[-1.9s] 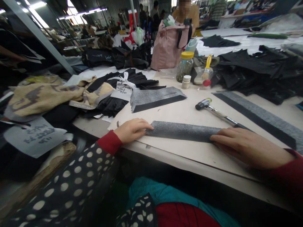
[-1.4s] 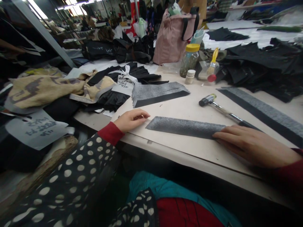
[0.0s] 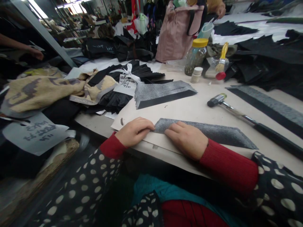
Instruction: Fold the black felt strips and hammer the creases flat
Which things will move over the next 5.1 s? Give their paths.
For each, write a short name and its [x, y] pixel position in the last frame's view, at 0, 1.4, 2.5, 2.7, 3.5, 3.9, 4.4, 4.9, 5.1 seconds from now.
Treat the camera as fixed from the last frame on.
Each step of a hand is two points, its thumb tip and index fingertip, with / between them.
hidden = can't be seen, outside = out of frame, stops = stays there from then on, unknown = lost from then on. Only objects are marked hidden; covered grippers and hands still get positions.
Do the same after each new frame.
left hand: [149, 131]/[155, 131] [210, 138]/[217, 141] [245, 148]/[244, 146] [244, 148]/[243, 147] [245, 146]/[249, 145] [246, 147]/[239, 148] [247, 147]/[241, 147] [247, 148]/[248, 148] [246, 148]/[251, 149]
right hand: [171, 136]/[170, 138] [247, 158]/[237, 146] [276, 161]/[256, 149] [273, 163]/[256, 156] [269, 161]/[249, 149] [258, 159]/[247, 152] [258, 159]/[248, 152] [278, 162]/[257, 153] [296, 159]/[274, 153]

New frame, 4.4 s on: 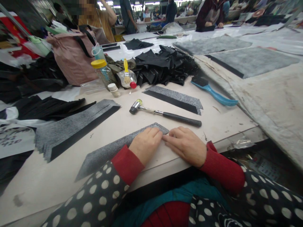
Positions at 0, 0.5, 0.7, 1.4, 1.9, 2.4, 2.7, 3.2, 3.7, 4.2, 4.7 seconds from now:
grey-black felt strip: [125, 143] [125, 142] [124, 143] [122, 144] [122, 144] [122, 144] [122, 142] [124, 142] [124, 144] [122, 143] [118, 143]
left hand: [160, 138]/[160, 139] [160, 139]/[163, 137] [160, 140]/[165, 137] [159, 138]/[165, 136] [160, 138]/[165, 135] [160, 139]/[164, 136] [159, 140]/[163, 136] [157, 139]/[164, 130] [158, 138]/[162, 129] [154, 133]/[156, 130] [152, 135]/[149, 123]
right hand: [167, 143]/[164, 141] [174, 140]/[167, 139] [180, 131]/[175, 131] [166, 131]/[166, 128] [167, 132]/[166, 130] [167, 132]/[164, 132] [167, 135]/[164, 135] [168, 137]/[165, 136] [169, 137]/[165, 136] [172, 138]/[168, 138] [153, 126]/[153, 127]

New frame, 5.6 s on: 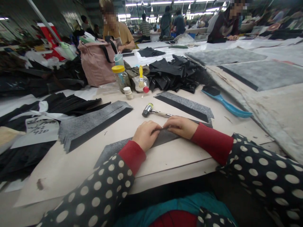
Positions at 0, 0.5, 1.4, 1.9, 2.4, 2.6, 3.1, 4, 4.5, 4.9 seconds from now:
grey-black felt strip: [140, 141] [144, 140] [148, 139] [150, 140] [149, 141] [147, 142] [144, 143] [138, 144] [135, 144] [139, 144]
left hand: [158, 131]/[161, 130] [158, 134]/[161, 135] [158, 132]/[163, 132] [146, 134]/[152, 132] [146, 135]/[152, 137] [142, 135]/[147, 134] [137, 137]/[145, 138] [124, 141]/[131, 137] [119, 141]/[125, 138] [116, 142]/[126, 142]
right hand: [168, 129]/[163, 129] [165, 135]/[167, 134] [168, 135]/[166, 135] [163, 135]/[161, 133] [156, 138]/[158, 140] [154, 139]/[158, 139] [148, 139]/[148, 141] [139, 142]/[139, 144] [138, 141]/[129, 140] [131, 144]/[131, 145]

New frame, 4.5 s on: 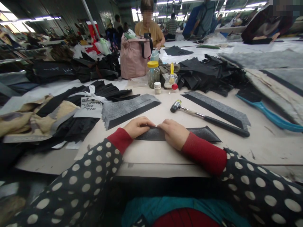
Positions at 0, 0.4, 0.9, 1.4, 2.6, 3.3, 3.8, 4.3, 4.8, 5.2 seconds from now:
grey-black felt strip: [163, 134] [168, 135] [171, 135] [183, 161] [189, 160] [188, 164] [187, 166] [187, 165] [185, 167] [185, 167]
left hand: [150, 129]/[155, 128] [147, 129]/[155, 131] [152, 134]/[155, 131] [159, 130]/[164, 117] [162, 124]/[166, 124] [161, 125]/[165, 127] [164, 121]/[171, 117] [167, 127]/[172, 124] [167, 128]/[172, 129] [167, 129]/[174, 128]
right hand: [167, 132]/[157, 130] [161, 133]/[159, 135] [188, 135]/[184, 135] [200, 153]/[190, 149] [172, 123]/[167, 123] [170, 127]/[169, 128] [172, 128]/[170, 129] [178, 123]/[175, 123] [179, 127]/[174, 129] [184, 125]/[176, 125]

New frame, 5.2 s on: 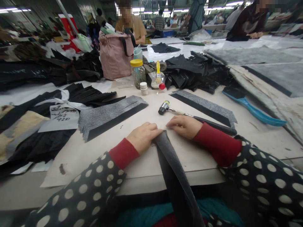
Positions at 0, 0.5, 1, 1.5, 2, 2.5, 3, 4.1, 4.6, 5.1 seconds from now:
grey-black felt strip: [175, 175] [175, 176] [175, 177] [174, 181] [158, 130] [168, 127] [169, 131] [156, 132] stops
mallet with black grip: [193, 117] [193, 117] [193, 117] [193, 117] [193, 117] [193, 117] [193, 117] [194, 117] [228, 140] [226, 139]
left hand: [155, 135]/[162, 132] [156, 136]/[164, 134] [156, 133]/[161, 133] [162, 136]/[165, 133] [138, 122]/[137, 124] [163, 125]/[161, 116] [164, 124]/[168, 125] [185, 140]/[180, 130] [188, 141]/[182, 130] [181, 144]/[179, 133]
right hand: [173, 128]/[165, 129] [174, 137]/[164, 133] [167, 141]/[166, 137] [165, 141]/[166, 139] [188, 139]/[182, 121] [185, 127]/[179, 118] [185, 127]/[177, 125] [199, 122]/[194, 117] [243, 149]/[227, 137] [238, 148]/[221, 135]

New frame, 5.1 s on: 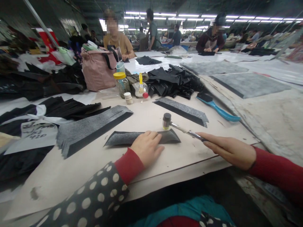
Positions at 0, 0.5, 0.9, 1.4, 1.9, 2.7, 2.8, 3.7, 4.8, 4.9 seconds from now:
mallet with black grip: [199, 137] [194, 144] [193, 134] [189, 124] [177, 142] [166, 136] [166, 127] [149, 140] [181, 133] [183, 139]
left hand: [164, 146]/[162, 137] [152, 145]/[152, 137] [150, 145]/[148, 136] [149, 147]/[149, 137] [145, 148]/[147, 139] [134, 145]/[134, 138] [133, 146]/[134, 139] [130, 153]/[132, 145] stops
right hand: [206, 143]/[195, 134] [202, 152]/[192, 141] [202, 143]/[191, 129] [195, 141]/[186, 125] [185, 149]/[175, 139] [174, 142]/[164, 133] [175, 140]/[164, 127] [157, 145]/[148, 137] [189, 143]/[179, 132] [194, 144]/[183, 135]

